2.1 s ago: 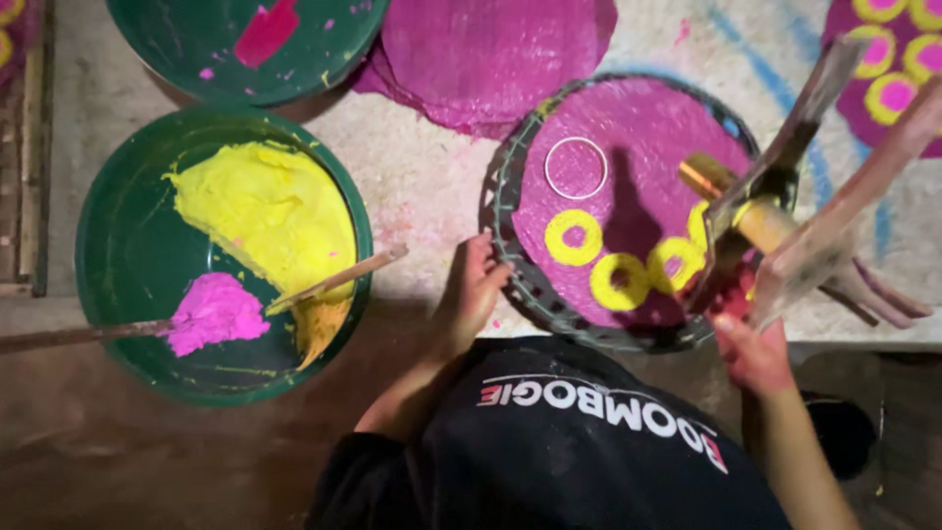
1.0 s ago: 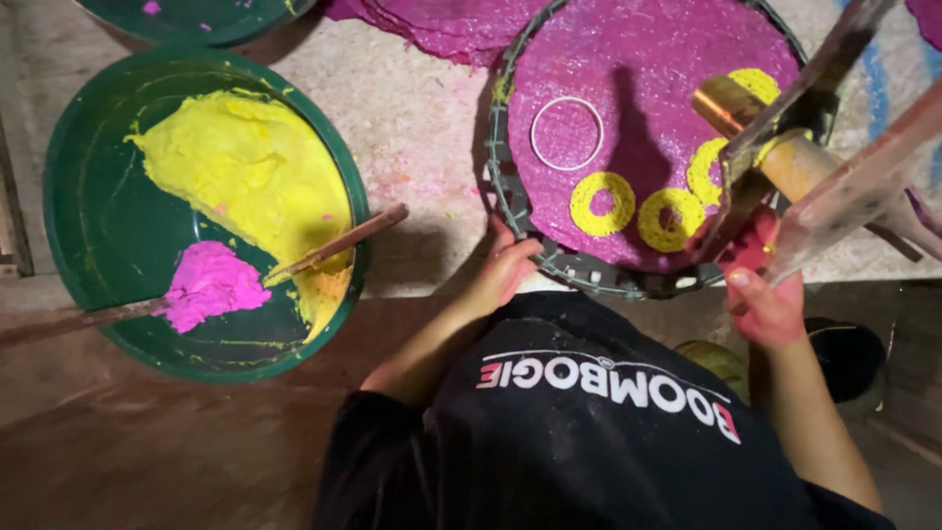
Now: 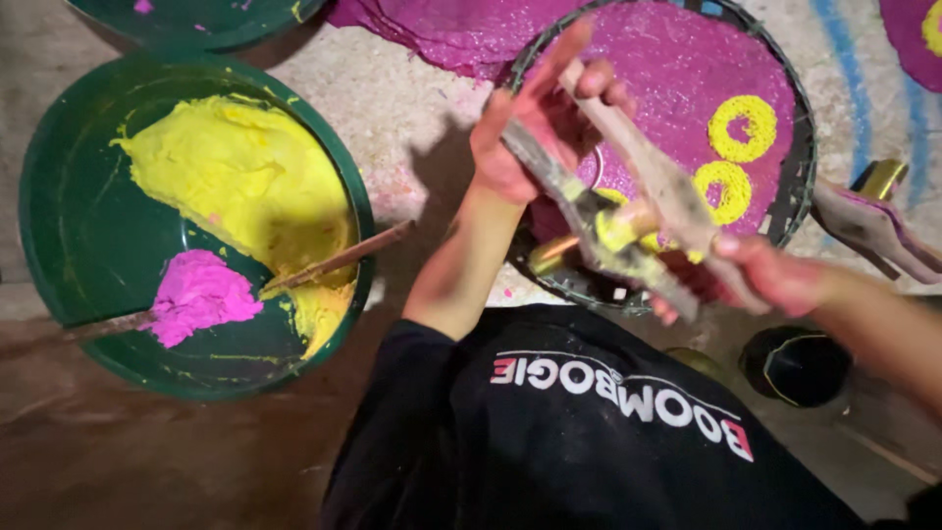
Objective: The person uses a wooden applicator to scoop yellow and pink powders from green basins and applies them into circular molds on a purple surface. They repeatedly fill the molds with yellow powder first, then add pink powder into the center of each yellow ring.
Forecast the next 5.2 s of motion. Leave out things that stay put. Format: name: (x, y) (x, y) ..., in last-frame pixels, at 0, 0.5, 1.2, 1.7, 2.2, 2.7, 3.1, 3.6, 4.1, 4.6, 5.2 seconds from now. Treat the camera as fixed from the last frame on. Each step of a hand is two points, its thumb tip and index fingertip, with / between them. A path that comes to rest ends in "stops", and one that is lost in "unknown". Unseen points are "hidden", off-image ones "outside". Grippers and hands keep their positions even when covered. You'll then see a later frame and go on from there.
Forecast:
wooden press half with brass barrel: (592, 228) (563, 160) (556, 142) (697, 153) (799, 173) (709, 144) (577, 97) (574, 92) (561, 101) (747, 49) (849, 182)
wooden press plunger: (670, 194) (614, 130) (604, 120) (775, 141) (887, 197) (782, 147) (625, 60) (615, 64) (592, 70) (820, 31) (918, 203)
white ring mold: (589, 165) (589, 165) (589, 165) (568, 163) (582, 104) (573, 101) (565, 112) (565, 112) (565, 112) (562, 100) (650, 129)
left hand: (488, 94)/(581, 33) (458, 40)/(491, 37) (473, 3)/(490, 24) (573, 139)/(578, 66) (567, 152)/(563, 47) (570, 87)/(561, 7) outside outside/(500, 6) outside/(489, 4) (580, 127)/(537, 37) (636, 171)/(641, 62)
right hand: (708, 230)/(646, 263) (664, 168)/(659, 210) (648, 163)/(643, 185) (804, 190)/(745, 219) (915, 254)/(801, 236) (808, 196)/(729, 206) (665, 89)/(673, 151) (648, 89)/(673, 121) (630, 91)/(643, 121) (833, 97)/(773, 125) (894, 271)/(811, 233)

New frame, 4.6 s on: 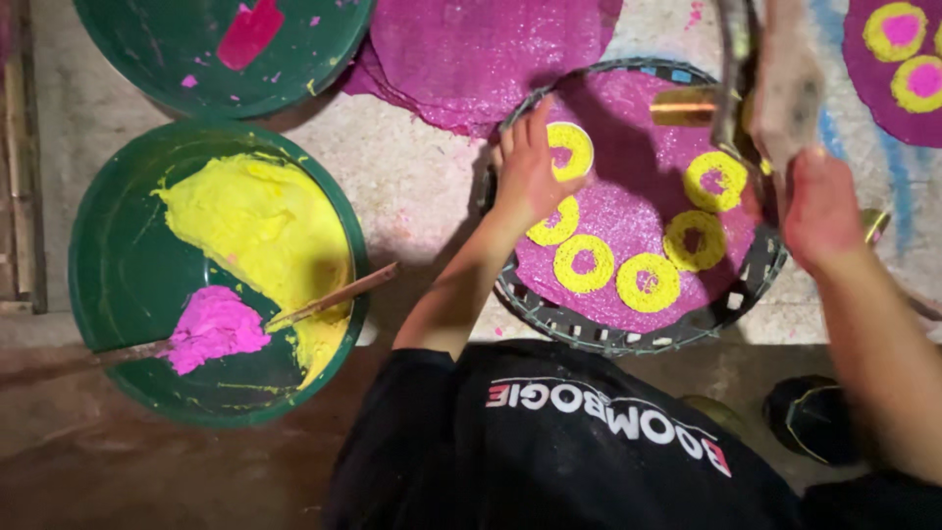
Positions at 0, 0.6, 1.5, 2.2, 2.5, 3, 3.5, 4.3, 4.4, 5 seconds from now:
wooden press half with brass barrel: (729, 110) (840, 229) (579, 429) (282, 521) (203, 483) (153, 448) (148, 420) (215, 346) (251, 350) (249, 355)
wooden press plunger: (792, 96) (908, 250) (655, 495) outside (187, 393) (57, 390) (60, 362) (189, 255) (239, 257) (229, 262)
white ring mold: (564, 153) (644, 179) (629, 203) stops
wooden spatula with yellow dough: (333, 297) (333, 297) (333, 297) (333, 297) (333, 297) (287, 264) (321, 299) (265, 324) (246, 359) (244, 369)
left hand: (582, 177)/(542, 100) (635, 217)/(634, 121) (584, 415)/(639, 374) (281, 494)/(308, 461) (211, 518)/(242, 470) (151, 407)/(93, 400) (148, 384)/(73, 392) (250, 327)/(180, 295) (278, 337)/(223, 293) (260, 337)/(198, 296)
right hand: (808, 152)/(759, 176) (891, 315)/(809, 278) (705, 504)/(735, 411) outside/(476, 482) (203, 320)/(122, 324) (313, 263)/(303, 257) (360, 276)/(319, 294) (271, 303)/(255, 288) (260, 356)/(227, 351) (268, 375)/(245, 367)

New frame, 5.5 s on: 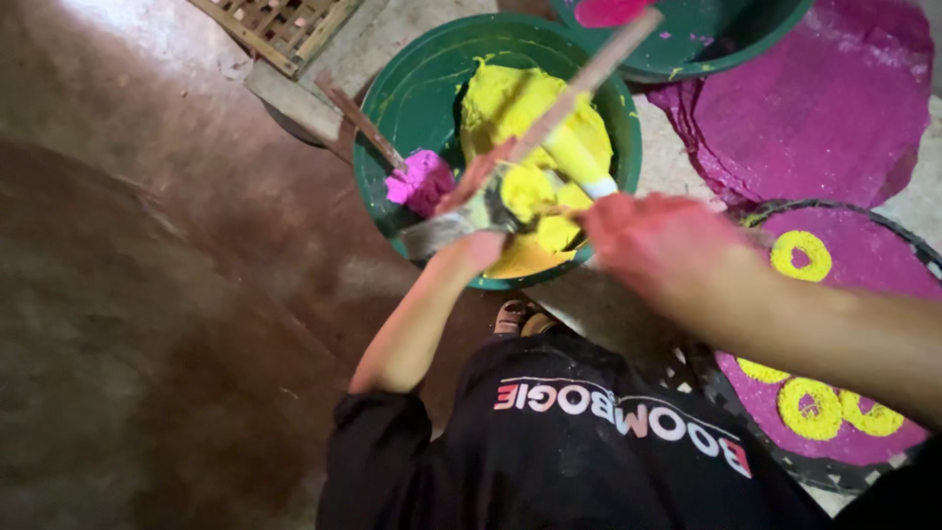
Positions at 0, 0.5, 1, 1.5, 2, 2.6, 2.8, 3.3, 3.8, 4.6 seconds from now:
wooden press half with brass barrel: (489, 209) (470, 148) (442, 107) (639, 274) (726, 393) (849, 404) (853, 405) (815, 342) (830, 344) (870, 346)
wooden press plunger: (559, 118) (504, 52) (452, 24) (829, 218) (786, 477) outside outside (867, 368) (880, 375) (917, 384)
wooden spatula with yellow dough: (574, 215) (564, 224) (547, 242) (533, 210) stops
left hand: (520, 196)/(518, 138) (507, 145)/(486, 92) (476, 119)/(418, 60) (633, 311)/(662, 303) (714, 423)/(742, 388) (899, 306)/outside (884, 293)/(929, 291) (821, 228)/(842, 240) (837, 243)/(850, 253) (869, 252)/(880, 287)
right hand: (619, 232)/(626, 221) (595, 247)/(580, 206) (577, 259)/(557, 229) (937, 223)/(822, 134) (789, 460)/(821, 466) (929, 515)/(817, 471) outside/(853, 483) (883, 430)/(823, 464) (899, 426)/(858, 459) (937, 444)/(891, 455)

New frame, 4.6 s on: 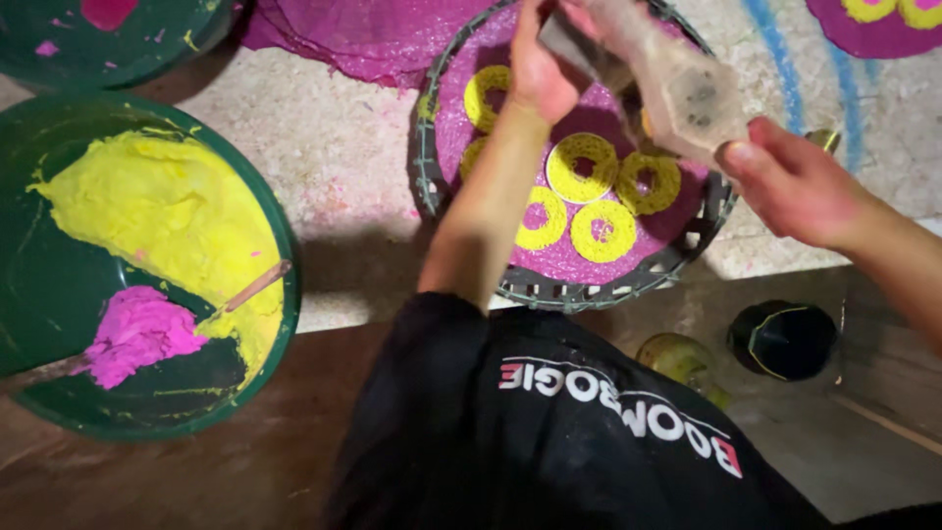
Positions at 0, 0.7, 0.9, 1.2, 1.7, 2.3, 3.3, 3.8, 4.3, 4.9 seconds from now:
wooden press half with brass barrel: (626, 96) (796, 162) (823, 157) (791, 157) (592, 163) (552, 108) (621, 21) (784, 99) (879, 208) (560, 329)
wooden press plunger: (686, 97) (875, 205) (902, 211) (865, 200) (655, 125) (594, 84) outside (852, 99) outside (666, 389)
white ring mold: (583, 168) (593, 153) (600, 88) (582, 77) (571, 101) (571, 101) (571, 101) (590, 95) (641, 47) (628, 22)
left hand: (543, 3)/(583, 28) (587, 194)/(593, 95) (594, 143)/(596, 34) (553, 112)/(553, 105) outside (458, 1)/(477, 18) outside (570, 139)/(579, 31) (615, 80)/outside (659, 376)/(689, 348)
right hand: (739, 142)/(723, 166) (877, 275)/(801, 249) (892, 281)/(816, 253) (865, 274)/(784, 222) (689, 154)/(655, 202) (634, 102)/(654, 145) (708, 37)/(728, 39) (860, 171)/(772, 172) (910, 314)/(841, 267) (720, 376)/(753, 247)

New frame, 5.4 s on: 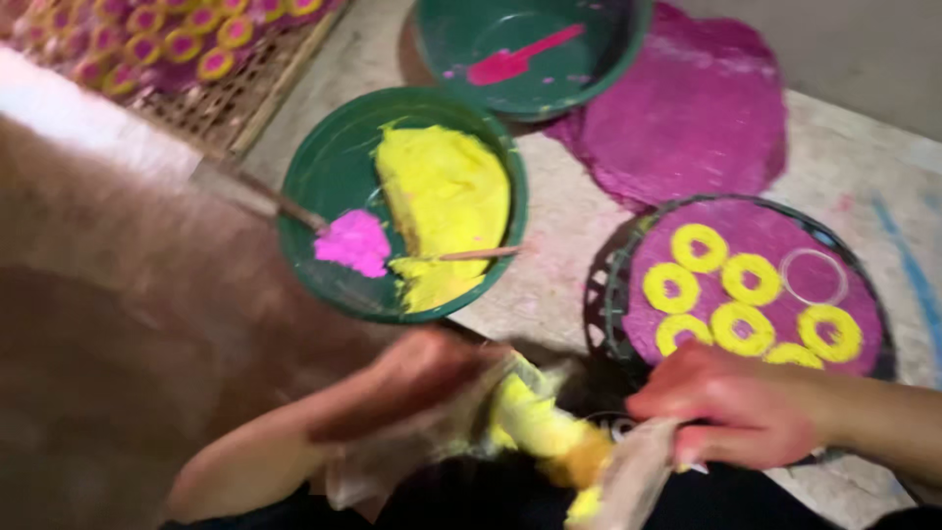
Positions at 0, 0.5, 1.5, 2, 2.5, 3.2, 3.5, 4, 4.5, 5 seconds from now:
wooden press half with brass barrel: (464, 405) (284, 228) (296, 247) (291, 237) (394, 257) (395, 244) (360, 248) (356, 244) (326, 180) (301, 161)
wooden press plunger: (618, 471) (288, 124) (283, 168) (274, 162) (443, 165) (457, 160) (415, 138) (404, 141) (320, 107) (291, 92)
wooden spatula with yellow dough: (459, 258) (459, 258) (462, 246) (426, 246) (489, 198) (444, 232) (449, 187) (444, 224) (454, 247) (464, 248)
left hand: (510, 373)/(525, 367) (326, 258)/(332, 246) (287, 231)/(271, 201) (316, 214)/(277, 198) (417, 247)/(396, 194) (427, 245)/(416, 187) (393, 217)/(371, 170) (396, 221)/(374, 178) (362, 188)/(337, 154) (298, 152)/(275, 127)
right hand: (684, 454)/(685, 427) (445, 153)/(425, 109) (488, 227)/(464, 236) (435, 243)/(427, 242) (506, 207)/(490, 189) (463, 239)/(450, 225) (511, 211)/(488, 188) (486, 243)/(467, 225) (459, 250)/(437, 220) (464, 254)/(447, 233)

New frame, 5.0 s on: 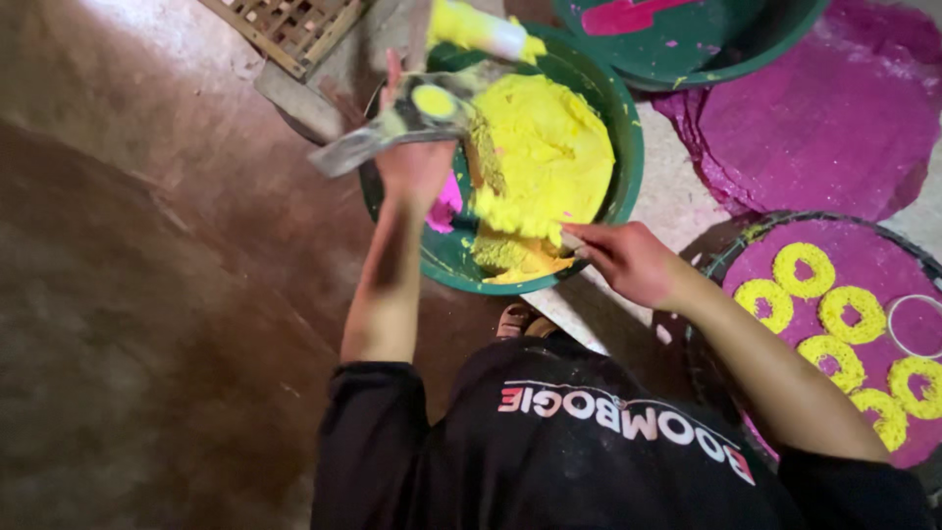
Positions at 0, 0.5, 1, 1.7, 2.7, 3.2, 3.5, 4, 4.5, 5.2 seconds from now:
wooden press half with brass barrel: (430, 106) (637, 278) (737, 399) outside (865, 364) (849, 388) (872, 409) (844, 391) (852, 405) outside
wooden press plunger: (442, 24) (849, 212) (798, 480) outside (933, 438) (927, 469) (940, 503) (911, 460) outside outside
round black basket tray with purple liner: (832, 350) (832, 350) (832, 350) (774, 352) (812, 362) (786, 368) (798, 360) (820, 364) (862, 352) (885, 347)
wooden spatula with yellow dough: (559, 236) (530, 220) stops
left hand: (432, 96)/(411, 61) (635, 312)/(670, 268) (730, 435)/(757, 414) (813, 229)/(810, 217) (660, 351)/(660, 304) (645, 351)/(654, 327) (650, 338)/(663, 316) (687, 320)/(697, 286) (674, 359)/(634, 339) (666, 351)/(681, 344)
right hand: (579, 248)/(563, 220) (914, 235)/(827, 137) (807, 481)/(829, 472) outside/(907, 497) (825, 467)/(831, 409) (821, 489)/(815, 426) (834, 508)/(828, 446) (857, 505)/(821, 439) outside/(811, 455) outside/(916, 490)

